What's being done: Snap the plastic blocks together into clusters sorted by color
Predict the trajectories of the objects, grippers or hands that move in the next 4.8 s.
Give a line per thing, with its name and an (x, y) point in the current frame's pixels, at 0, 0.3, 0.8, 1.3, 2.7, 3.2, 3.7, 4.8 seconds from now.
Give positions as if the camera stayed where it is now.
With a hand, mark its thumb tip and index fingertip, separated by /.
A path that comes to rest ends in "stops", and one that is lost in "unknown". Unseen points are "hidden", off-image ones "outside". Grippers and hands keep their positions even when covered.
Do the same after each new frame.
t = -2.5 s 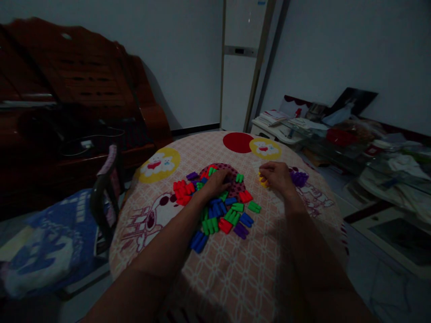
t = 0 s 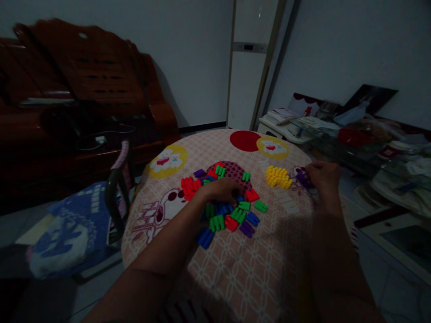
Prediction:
purple block: hidden hidden hidden (241, 174) (317, 182) hidden hidden hidden
left hand: (234, 203)/(241, 197) (224, 183)/(229, 178) (222, 187)/(227, 183) (241, 173)/(238, 170) (235, 171)/(234, 168) (208, 191)/(217, 185) (218, 188)/(220, 183) (243, 175)/(243, 172)
right hand: (306, 168)/(304, 169) (303, 168)/(301, 168) (297, 167)/(294, 168) (248, 179)/(248, 172) (318, 184)/(318, 186) (311, 169)/(311, 166) (295, 165)/(295, 161) (328, 186)/(323, 185)

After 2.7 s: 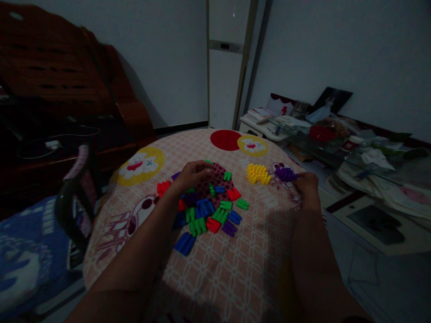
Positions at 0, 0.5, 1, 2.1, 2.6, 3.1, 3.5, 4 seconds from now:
purple block: (176, 176) (176, 176) (176, 176) (176, 176) (176, 176) (176, 176) (182, 169) (222, 180)
left hand: (214, 172)/(213, 169) (187, 195)/(197, 188) (199, 191)/(200, 186) (222, 175)/(223, 172) (215, 170)/(214, 167) (170, 177)/(169, 174) (186, 173)/(184, 175) (224, 181)/(221, 181)
right hand: (293, 178)/(293, 179) (287, 165)/(286, 162) (272, 162)/(272, 158) (302, 179)/(297, 179) (296, 177)/(294, 180) (291, 167)/(289, 169) (268, 167)/(267, 168) (223, 186)/(219, 177)

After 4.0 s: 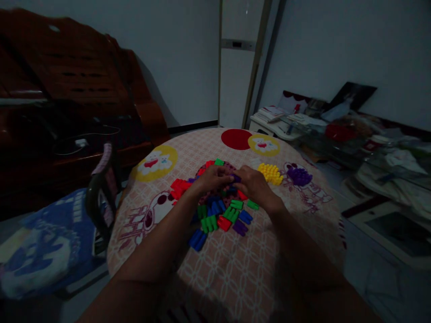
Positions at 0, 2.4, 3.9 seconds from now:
purple block: hidden (190, 193) (237, 180)
left hand: (236, 179)/(233, 179) (209, 167)/(209, 163) (238, 179)/(234, 174)
right hand: (235, 184)/(231, 175) (314, 174)/(313, 168) (234, 186)/(232, 181)

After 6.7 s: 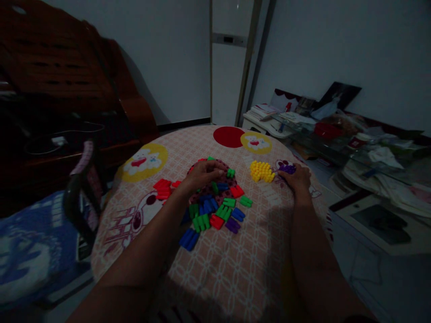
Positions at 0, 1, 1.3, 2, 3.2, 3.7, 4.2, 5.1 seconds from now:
purple block: (232, 225) hidden hidden (248, 173) (300, 170) hidden hidden hidden
left hand: (226, 173)/(225, 172) (171, 159)/(169, 157) (173, 161)/(171, 157) (175, 162)/(176, 159) (177, 163)/(177, 160) (178, 163)/(178, 160) (178, 163)/(179, 159) (177, 178)/(180, 174)
right hand: (279, 172)/(294, 165) (228, 226)/(224, 222) unknown

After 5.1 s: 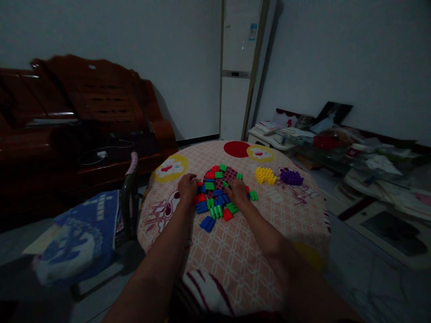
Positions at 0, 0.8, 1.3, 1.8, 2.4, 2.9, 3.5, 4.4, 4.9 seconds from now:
green block: (226, 186) (266, 190) stops
green block: (253, 195) (253, 195) (254, 196) (276, 187) (270, 190) (268, 190) hidden hidden hidden
green block: (236, 193) (236, 193) (236, 193) (236, 193) (236, 193) (236, 193) (238, 190) (274, 194) (271, 195)
left hand: (196, 180)/(198, 177) (197, 181)/(199, 180) (197, 181)/(199, 180) (199, 180)/(199, 180) (199, 180)/(199, 180) (197, 179)/(199, 176) (237, 194)/(239, 192) (237, 212)/(239, 205) (237, 205)/(237, 202)
right hand: (225, 188)/(225, 188) (267, 193)/(268, 194) (254, 197)/(254, 197) (280, 184)/(277, 185) (272, 189)/(270, 186) (272, 185)/(269, 192) (262, 187)/(259, 188) (278, 189)/(277, 192) (272, 190)/(273, 195)

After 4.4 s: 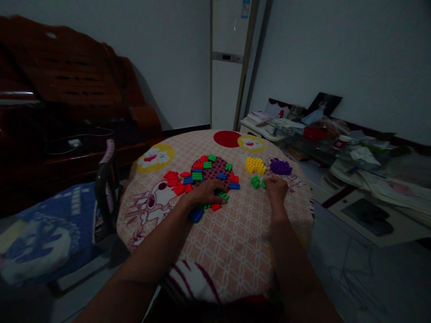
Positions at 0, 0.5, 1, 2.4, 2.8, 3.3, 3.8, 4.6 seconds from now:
green block: (223, 196) (223, 192) (226, 186) (263, 179) hidden hidden hidden hidden
green block: (197, 176) (197, 176) (197, 176) hidden hidden (198, 177) (215, 178) (269, 176)
left hand: (225, 202)/(227, 195) (225, 195)/(225, 192) (227, 185)/(228, 181) (223, 179)/(223, 175) (214, 173)/(215, 170) (199, 180)/(201, 175) (212, 174)/(213, 172) (210, 175)/(210, 175)
right hand: (266, 179)/(266, 182) (261, 180)/(261, 185) (264, 176)/(263, 182) (263, 179)/(264, 180) (264, 178)/(262, 183) (267, 178)/(265, 182) (243, 178)/(242, 177) (272, 177)/(272, 177)

